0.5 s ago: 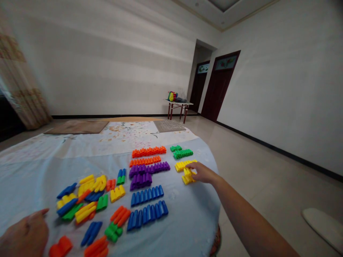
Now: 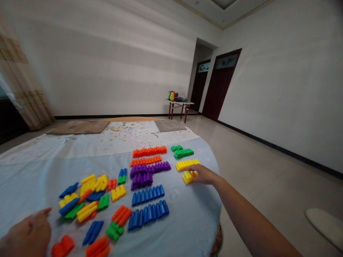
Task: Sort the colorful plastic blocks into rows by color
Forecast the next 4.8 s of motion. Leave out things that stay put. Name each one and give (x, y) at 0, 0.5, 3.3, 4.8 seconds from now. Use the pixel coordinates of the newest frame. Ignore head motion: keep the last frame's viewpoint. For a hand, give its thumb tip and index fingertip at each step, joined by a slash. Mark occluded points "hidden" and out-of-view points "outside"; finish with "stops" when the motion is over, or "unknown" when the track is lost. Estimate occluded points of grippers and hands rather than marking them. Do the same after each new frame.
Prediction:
long yellow two-peg block: (87, 211) (87, 211) (87, 211) (141, 174)
right hand: (192, 181)/(186, 172) (190, 181)/(183, 170) (183, 160)/(176, 155) (144, 182)/(134, 170)

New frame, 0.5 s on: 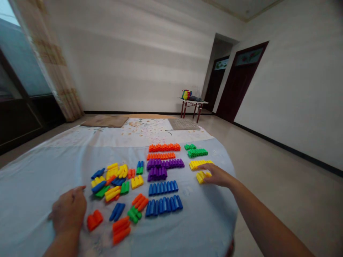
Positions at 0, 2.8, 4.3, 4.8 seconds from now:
long yellow two-peg block: (113, 193) (113, 193) (157, 167) (194, 164)
right hand: (203, 180)/(197, 169) (197, 158)/(190, 153) (159, 174)/(151, 162) (201, 165)/(192, 158)

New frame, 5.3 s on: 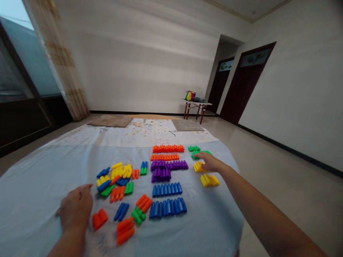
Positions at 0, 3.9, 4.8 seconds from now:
joined blue and green block: (144, 168) (144, 168) (138, 175)
right hand: (203, 166)/(193, 157) (215, 182)/(206, 170) (140, 175)/(137, 170)

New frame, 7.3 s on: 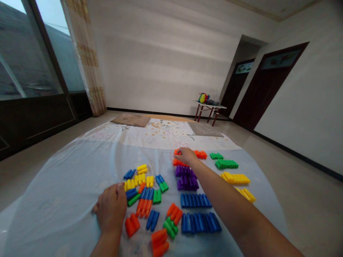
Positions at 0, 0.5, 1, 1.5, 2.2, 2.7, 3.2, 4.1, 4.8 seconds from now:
orange three-peg block: (144, 208) (144, 209) (143, 199) (143, 209) (185, 156) (182, 155) hidden hidden hidden
orange three-peg block: (160, 243) (160, 243) (160, 243) (160, 243) (160, 243) (160, 243) (160, 244) (145, 202) (152, 185)
orange three-peg block: (175, 213) (175, 213) (175, 213) (175, 213) (175, 213) (175, 213) (172, 208) (168, 200) (165, 195)
right hand: (175, 158)/(177, 156) (150, 210)/(139, 211) (139, 215)/(141, 196) (146, 215)/(136, 210) (190, 162)/(183, 156) (185, 162)/(178, 156) outside/(149, 239) (170, 214)/(164, 200) (152, 180)/(148, 181)

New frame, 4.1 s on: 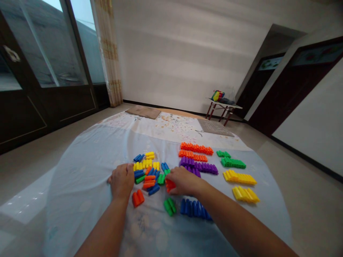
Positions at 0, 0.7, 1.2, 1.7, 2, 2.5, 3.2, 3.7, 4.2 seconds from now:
orange three-peg block: (150, 182) (157, 169) (158, 167) (185, 146) (191, 142) (190, 143) hidden hidden hidden
right hand: (170, 195)/(166, 184) (157, 165)/(154, 165) (156, 173)/(157, 166) (183, 151)/(182, 142) (193, 144)/(190, 138) (191, 146)/(188, 139) (207, 142)/(201, 139) (169, 184)/(164, 175) (163, 191)/(165, 178)

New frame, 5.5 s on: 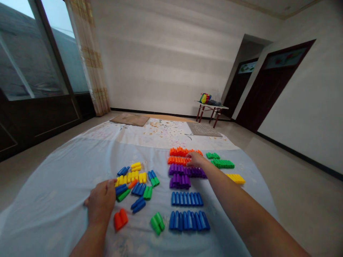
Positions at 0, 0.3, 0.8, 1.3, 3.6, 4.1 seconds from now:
orange two-peg block: (121, 219) (121, 219) (121, 220) (163, 171) hidden hidden
green two-peg block: (147, 193) (147, 193) (147, 193) (147, 193) (216, 156) (217, 159)
right hand: (189, 165)/(187, 159) (178, 164)/(176, 158) (120, 231)/(115, 221) (164, 181)/(159, 168) (217, 163)/(212, 152) (225, 164)/(217, 156)

